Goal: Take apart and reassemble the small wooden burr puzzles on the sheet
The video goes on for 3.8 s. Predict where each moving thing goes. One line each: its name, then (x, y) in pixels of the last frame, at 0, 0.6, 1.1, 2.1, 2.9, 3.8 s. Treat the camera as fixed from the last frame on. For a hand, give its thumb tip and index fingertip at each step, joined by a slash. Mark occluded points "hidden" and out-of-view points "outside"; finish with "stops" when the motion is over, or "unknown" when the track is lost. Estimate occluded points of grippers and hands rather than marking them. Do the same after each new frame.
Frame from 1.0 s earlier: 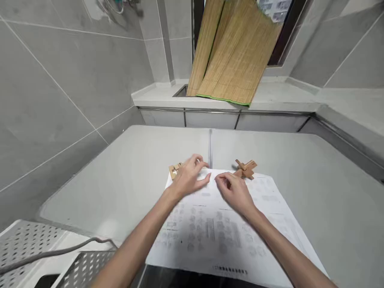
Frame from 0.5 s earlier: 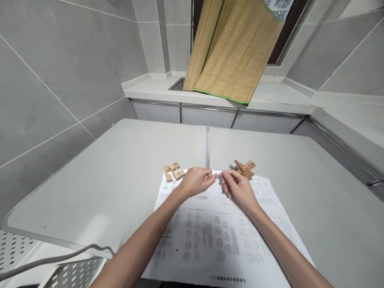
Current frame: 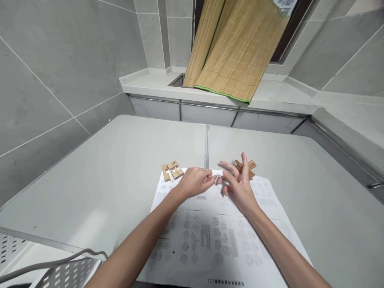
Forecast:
flat brown C-notched wooden puzzle piece: (241, 168) (245, 167) (232, 161) (205, 160) (207, 160) (209, 164)
flat brown slotted wooden puzzle piece: (250, 166) (249, 165) (233, 159) (213, 161) (213, 160) (200, 179)
flat brown side-notched wooden puzzle piece: (248, 172) (248, 172) (235, 163) (217, 170) (216, 170) (211, 184)
left hand: (214, 177)/(203, 182) (215, 177)/(202, 184) (212, 174)/(205, 181) (215, 166)/(213, 155) (213, 166)/(210, 152) (206, 164)/(213, 155)
right hand: (224, 171)/(245, 153) (223, 172)/(236, 153) (228, 167)/(223, 170) (216, 174)/(215, 177) (216, 175)/(216, 185) (211, 186)/(219, 196)

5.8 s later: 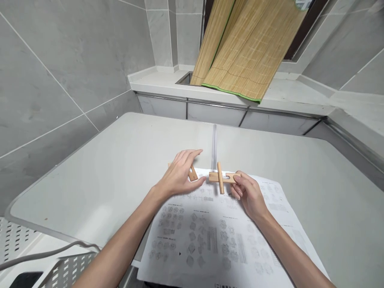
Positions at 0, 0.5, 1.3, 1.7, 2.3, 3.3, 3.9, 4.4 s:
flat brown slotted wooden puzzle piece: (220, 178) (217, 180) (203, 168) (202, 173) (203, 175) (199, 175) (196, 170) (196, 170)
flat brown side-notched wooden puzzle piece: (224, 178) (221, 180) (234, 168) (221, 172) (216, 176) (205, 171) stops
left hand: (205, 179)/(205, 152) (225, 204)/(223, 163) (209, 184)/(204, 154) (209, 184)/(204, 163) (212, 183)/(207, 165) (212, 182)/(207, 166) (184, 188)/(174, 159) (182, 181)/(173, 156)
right hand: (234, 174)/(241, 189) (231, 177)/(234, 190) (244, 169)/(250, 183) (229, 174)/(228, 172) (218, 182)/(219, 176) (220, 183)/(216, 178) (251, 213)/(243, 213) (268, 239)/(258, 231)

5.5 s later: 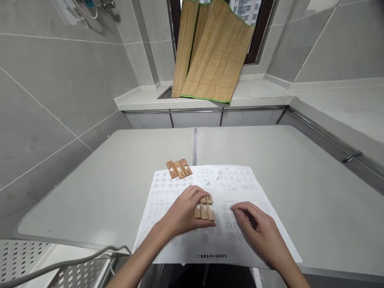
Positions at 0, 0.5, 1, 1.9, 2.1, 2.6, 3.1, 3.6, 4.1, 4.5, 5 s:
pale notched wooden puzzle block: (204, 209) (209, 209) (209, 209) (202, 212) (201, 214) (196, 211) (194, 211) (193, 206) (192, 204) (193, 205) (196, 210)
pale notched wooden puzzle block marked 2: (211, 209) (217, 209) (212, 213) (176, 217) (176, 217) (176, 217) (176, 217) (176, 217) (186, 217) (185, 219) (179, 226)
left hand: (215, 229)/(213, 199) (207, 226)/(200, 198) (198, 221)/(194, 195) (200, 222)/(191, 196) (201, 226)/(193, 198) (201, 234)/(197, 205) (202, 235)/(195, 205) (199, 230)/(190, 204) (198, 226)/(190, 200) (199, 228)/(190, 201) (202, 237)/(193, 205)
right hand: (237, 211)/(232, 214) (236, 211)/(233, 214) (219, 228)/(218, 217) (204, 218)/(200, 213) (202, 214)/(198, 208) (197, 210)/(200, 207) (196, 206)/(199, 204) (203, 201)/(206, 200) (198, 223)/(212, 222) (204, 220)/(207, 215) (207, 226)/(205, 221)

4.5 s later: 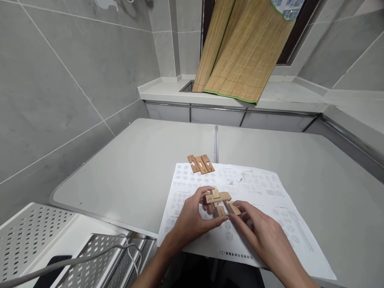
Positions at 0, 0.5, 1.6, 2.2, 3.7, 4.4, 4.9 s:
flat brown slotted wooden puzzle piece: (201, 165) (201, 165) (201, 165) (201, 165) (201, 165) (204, 164) (225, 204)
flat brown side-notched wooden puzzle piece: (208, 163) (208, 163) (208, 163) (208, 163) (208, 163) (211, 163) (235, 208)
pale wide-notched wooden puzzle block: (218, 204) (223, 210) (226, 216) (229, 214) (279, 177) stops
pale notched wooden puzzle block: (218, 198) (221, 203) (222, 208) (224, 213) (281, 177) stops
pale notched wooden puzzle block marked 2: (233, 208) (233, 213) (229, 215) (232, 217) (275, 177) stops
left hand: (228, 220)/(217, 193) (230, 229)/(221, 197) (234, 238)/(225, 201) (234, 240)/(226, 195) (220, 203)/(220, 195) (217, 173)/(210, 154) (240, 231)/(239, 190)
right hand: (233, 214)/(233, 209) (241, 220)/(235, 215) (238, 215)/(231, 205) (239, 211)/(237, 225) (257, 211)/(260, 223) (257, 210)/(260, 223) (257, 211)/(257, 220)

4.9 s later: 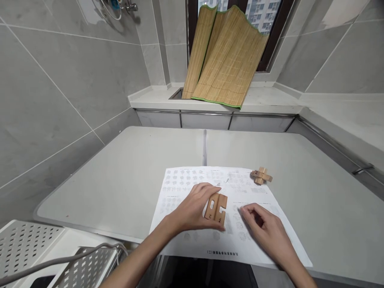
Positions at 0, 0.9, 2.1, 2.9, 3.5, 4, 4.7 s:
flat brown C-notched wooden puzzle piece: hidden (203, 192) (195, 198) stops
flat brown slotted wooden puzzle piece: (212, 206) (211, 202) (207, 196) (212, 200) (220, 207) (218, 206) (221, 210)
flat brown side-notched wooden puzzle piece: (221, 210) (224, 210) (219, 209) (220, 211) (218, 204) stops
left hand: (226, 231)/(224, 191) (213, 208)/(208, 207) (204, 205)/(212, 200) (206, 210)/(215, 195) (214, 217)/(226, 202) (207, 214)/(217, 209) (209, 217)/(219, 213)
right hand: (241, 210)/(243, 219) (218, 217)/(226, 195) (224, 213)/(223, 227) (222, 213)/(222, 234) (222, 207)/(223, 228) (219, 211)/(213, 225) (221, 215)/(217, 229)

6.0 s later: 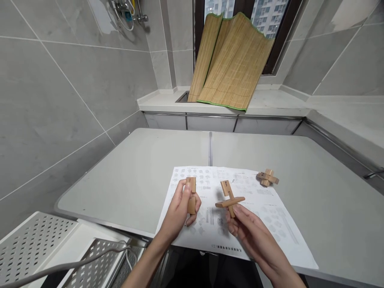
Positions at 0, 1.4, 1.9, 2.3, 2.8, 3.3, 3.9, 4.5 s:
flat brown C-notched wooden puzzle piece: (191, 195) (219, 212) (216, 208) (228, 190) (242, 169) (244, 166) (248, 166) (248, 166)
flat brown slotted wooden puzzle piece: (230, 202) (209, 216) (203, 211) (226, 191) (242, 169) (245, 167) (248, 167) (248, 167)
flat brown side-notched wooden puzzle piece: (229, 197) (209, 204) (207, 210) (228, 194) (242, 171) (244, 166) (248, 167) (248, 167)
left hand: (191, 183)/(195, 191) (205, 202)/(203, 200) (198, 195)/(200, 199) (199, 196)/(197, 189) (194, 200)/(195, 202) (194, 200)/(196, 204) (195, 200)/(196, 203) (178, 192)/(178, 195)
right hand: (233, 206)/(226, 211) (216, 217)/(218, 234) (210, 221)/(210, 238) (232, 197)/(233, 213) (241, 170)/(240, 179) (247, 164)/(251, 172) (258, 193)/(261, 210) (257, 206)/(259, 222)

